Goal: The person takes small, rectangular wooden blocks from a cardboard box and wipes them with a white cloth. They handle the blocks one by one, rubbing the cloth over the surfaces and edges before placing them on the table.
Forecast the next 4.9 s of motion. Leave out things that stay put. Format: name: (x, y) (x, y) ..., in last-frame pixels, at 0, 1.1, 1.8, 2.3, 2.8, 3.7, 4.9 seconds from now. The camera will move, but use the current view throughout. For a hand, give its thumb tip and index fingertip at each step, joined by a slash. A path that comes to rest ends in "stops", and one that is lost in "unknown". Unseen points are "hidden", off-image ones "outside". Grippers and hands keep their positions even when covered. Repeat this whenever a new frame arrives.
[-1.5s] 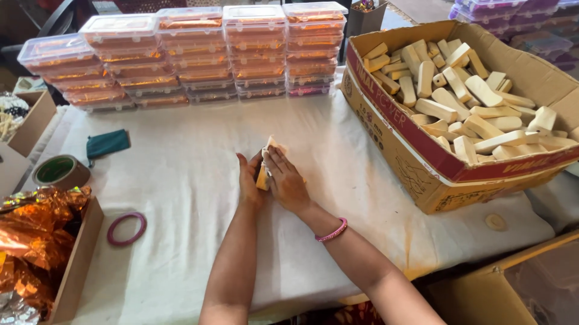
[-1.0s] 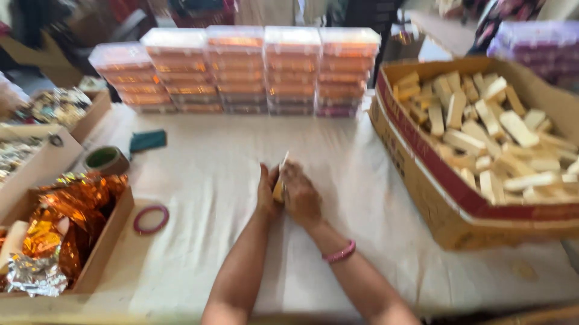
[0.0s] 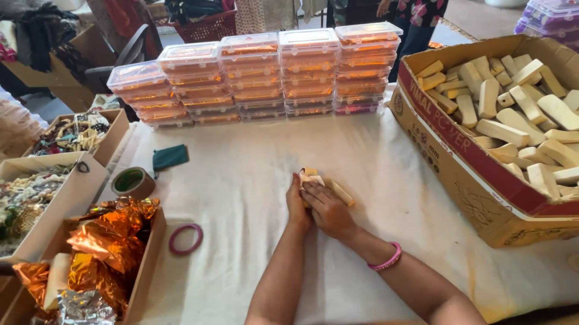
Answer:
white cloth: (310, 181) (311, 191) (311, 178) (310, 180) (308, 182) (325, 224) (300, 196)
small wooden block: (310, 173) (309, 178) (303, 190) (307, 194) (304, 203) (303, 183) (306, 177)
left hand: (292, 175)/(308, 170) (279, 180)/(304, 169) (272, 180)/(300, 167) (293, 175)/(306, 170) (285, 182)/(306, 173) (300, 178)/(295, 169) (284, 181)/(306, 173)
right hand: (312, 205)/(303, 188) (314, 211)/(304, 196) (312, 206)/(305, 189) (316, 202)/(310, 188) (314, 202)/(311, 183) (311, 207)/(310, 200) (308, 211)/(304, 190)

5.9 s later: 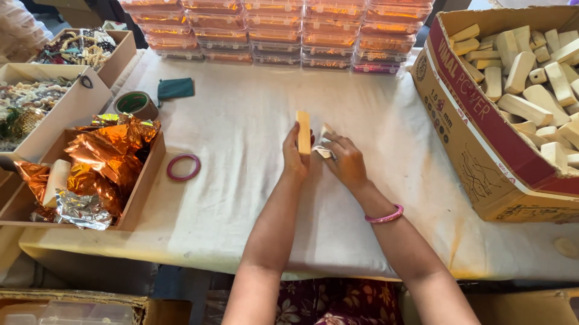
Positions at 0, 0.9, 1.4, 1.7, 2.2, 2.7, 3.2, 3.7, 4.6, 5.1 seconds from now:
white cloth: (324, 143) (324, 138) (314, 141) (335, 122) (351, 121) (319, 131) (324, 124) (316, 138) (337, 122) (336, 118)
small wooden block: (303, 132) (294, 120) (299, 135) (302, 145) (302, 145) (302, 145) (302, 145) (309, 140) (320, 131) (325, 140)
small wooden block: hidden hidden (322, 124) (326, 156) (336, 151) (315, 119) (317, 120) (319, 122) (349, 141) (366, 152)
left hand: (294, 124)/(303, 124) (300, 122)/(287, 113) (309, 126)/(315, 117) (314, 127)/(334, 124) (332, 128)/(348, 121) (305, 124)/(313, 114) (318, 132)/(328, 123) (302, 121)/(316, 111) (322, 138)/(310, 122) (321, 127)/(324, 116)
right hand: (326, 154)/(326, 145) (326, 151)/(318, 141) (321, 154)/(321, 142) (332, 141)/(342, 115) (340, 134)/(353, 113) (334, 144)/(328, 133) (328, 143)/(328, 129) (315, 155)/(317, 145) (342, 140)/(337, 126) (335, 140)/(333, 123)

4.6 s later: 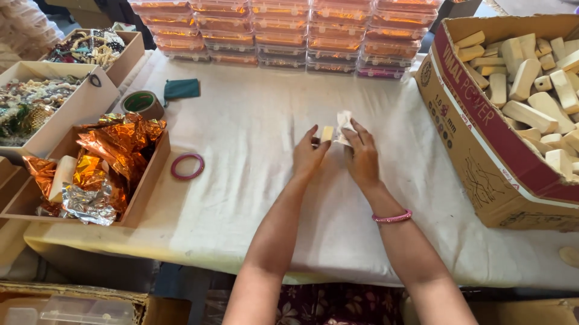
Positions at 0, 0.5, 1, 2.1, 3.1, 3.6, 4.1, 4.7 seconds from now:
white cloth: (344, 126) (343, 122) (344, 122) (352, 138) (344, 146) (345, 139) (339, 112) (340, 123)
small wooden block: (327, 135) (331, 144) (331, 154) (320, 142) (329, 153) (331, 141) (328, 159) (327, 144)
small wooden block: (338, 148) (343, 160) stops
left hand: (328, 142)/(317, 126) (327, 131)/(330, 120) (330, 133)/(337, 129) (315, 130)/(319, 126) (325, 136)/(314, 136) (325, 131)/(311, 122) (329, 131)/(339, 130) (340, 151)/(337, 140)
right hand: (349, 144)/(344, 130) (342, 144)/(340, 127) (348, 144)/(344, 125) (350, 140)/(357, 127) (350, 132)/(354, 139) (327, 152)/(338, 134) (327, 140)/(331, 126) (344, 133)/(341, 128)

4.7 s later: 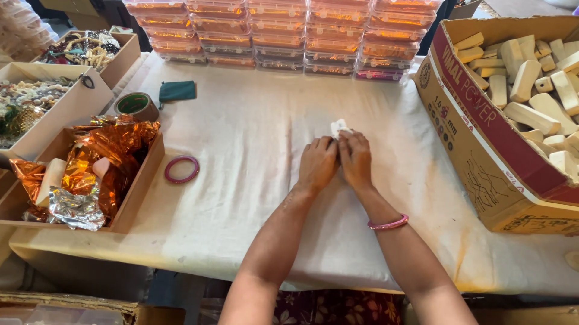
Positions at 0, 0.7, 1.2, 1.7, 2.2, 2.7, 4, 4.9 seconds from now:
white cloth: (339, 128) (307, 137) (309, 130) (352, 125) (339, 135) (364, 113) (350, 131) (354, 124)
small wooden block: (327, 149) (325, 129) (321, 124) (345, 148) (330, 136) (345, 165) (346, 165) hidden
left hand: (339, 156)/(337, 145) (318, 131)/(330, 121) (306, 133)/(320, 124) (344, 161)/(338, 126) (336, 145)/(317, 122) (346, 143)/(353, 132) (355, 157)/(358, 148) (341, 148)/(347, 140)
right hand: (344, 138)/(341, 133) (310, 160)/(313, 135) (306, 163)/(308, 137) (358, 134)/(357, 135) (344, 141)/(344, 141) (354, 136)/(368, 114) (365, 132)/(358, 133) (351, 143)/(359, 123)

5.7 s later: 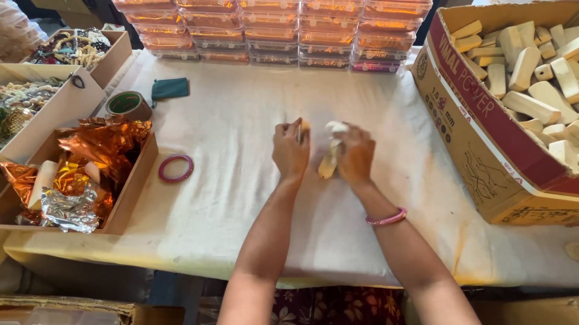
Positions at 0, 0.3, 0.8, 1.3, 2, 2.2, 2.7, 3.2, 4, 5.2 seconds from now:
white cloth: (337, 132) (341, 131) (309, 125) (316, 130) (332, 118) (356, 128) (343, 118) (312, 131) (324, 130) (331, 125)
small wooden block: (303, 130) (294, 152) (294, 152) (294, 152) (294, 152) (294, 152) (294, 152) (294, 152) (294, 152) (331, 168)
small wooden block: (328, 163) (326, 144) (323, 117) (329, 118) (343, 148) (347, 157) (329, 156) hidden hidden (325, 172)
left hand: (310, 129)/(303, 120) (325, 137)/(322, 131) (309, 130)/(318, 130) (311, 125)/(321, 117) (322, 135)/(330, 125) (350, 153)/(351, 144) (319, 130)/(335, 133) (321, 134)/(324, 126) (322, 133)/(332, 124) (330, 140)/(338, 135)
right hand: (341, 143)/(339, 133) (337, 146)/(341, 127) (311, 153)/(306, 130) (310, 159)/(307, 135) (326, 146)/(328, 121) (374, 123)/(361, 127) (338, 137)/(338, 118) (322, 149)/(323, 128) (323, 148)/(320, 127) (321, 144)/(328, 117)

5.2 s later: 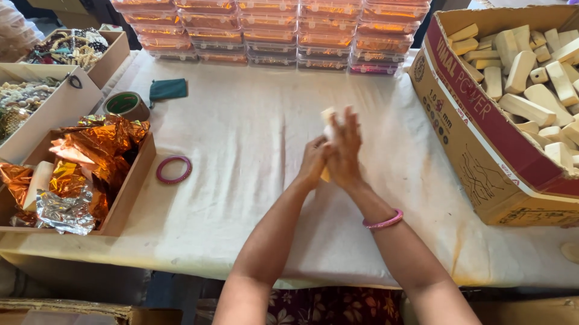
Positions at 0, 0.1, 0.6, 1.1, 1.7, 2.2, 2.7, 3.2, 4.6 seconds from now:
white cloth: (330, 126) (345, 115) (310, 140) (295, 153) (332, 144) (336, 135) (329, 149) (326, 146) (355, 126)
small wooden block: (332, 169) (334, 170) hidden hidden (316, 160) (319, 167) (314, 156) (314, 144) (339, 169)
small wooden block: (326, 172) (328, 170) (343, 157) (343, 157) hidden hidden hidden hidden hidden
left hand: (329, 142)/(337, 137) (336, 144)/(345, 138) (307, 137)/(323, 130) (309, 139)/(319, 130) (320, 134)/(328, 131) (328, 144)/(335, 145) (318, 139)/(302, 138) (312, 133)/(300, 124) (341, 149)/(347, 136)
right hand: (321, 146)/(327, 119) (341, 136)/(352, 109) (315, 151)/(311, 135) (295, 171)/(292, 149) (337, 144)/(334, 136) (336, 136)/(335, 134) (322, 145)/(325, 137) (315, 158)/(323, 138) (364, 127)/(369, 109)

